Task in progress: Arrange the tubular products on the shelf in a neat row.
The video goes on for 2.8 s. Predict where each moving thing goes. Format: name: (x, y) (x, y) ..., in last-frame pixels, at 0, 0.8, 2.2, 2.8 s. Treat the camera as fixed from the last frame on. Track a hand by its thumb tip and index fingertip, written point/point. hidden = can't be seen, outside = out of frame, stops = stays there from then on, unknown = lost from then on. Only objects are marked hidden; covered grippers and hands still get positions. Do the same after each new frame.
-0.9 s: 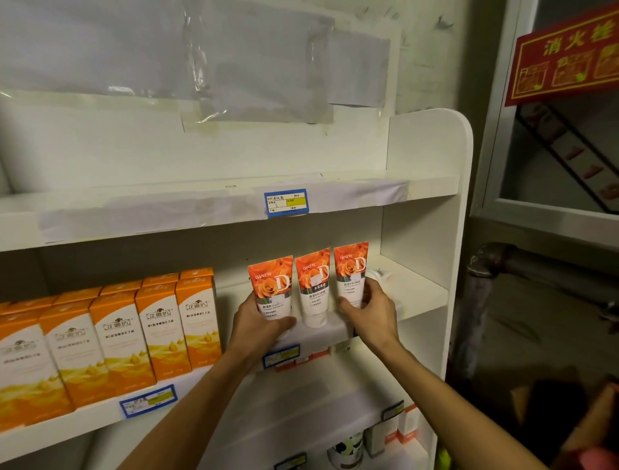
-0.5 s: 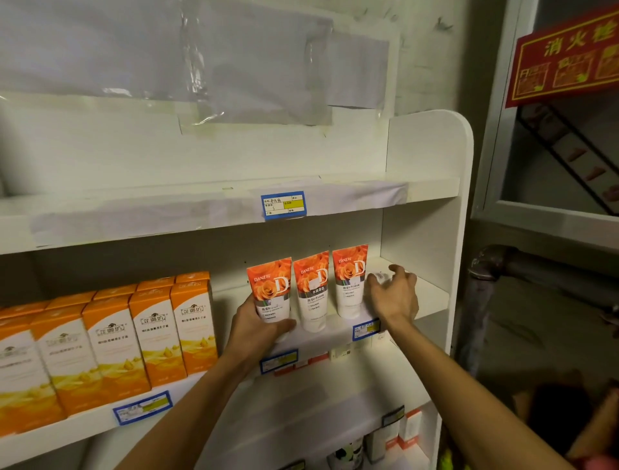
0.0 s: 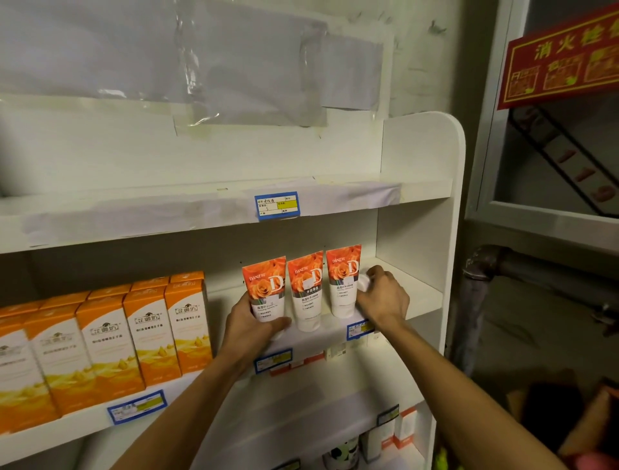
orange and white tube with rose print: (365, 281) (378, 275) (380, 270) (373, 273)
right hand: (348, 283)/(366, 275) (378, 281)/(391, 273) (362, 300)/(385, 279) (363, 301)/(377, 281)

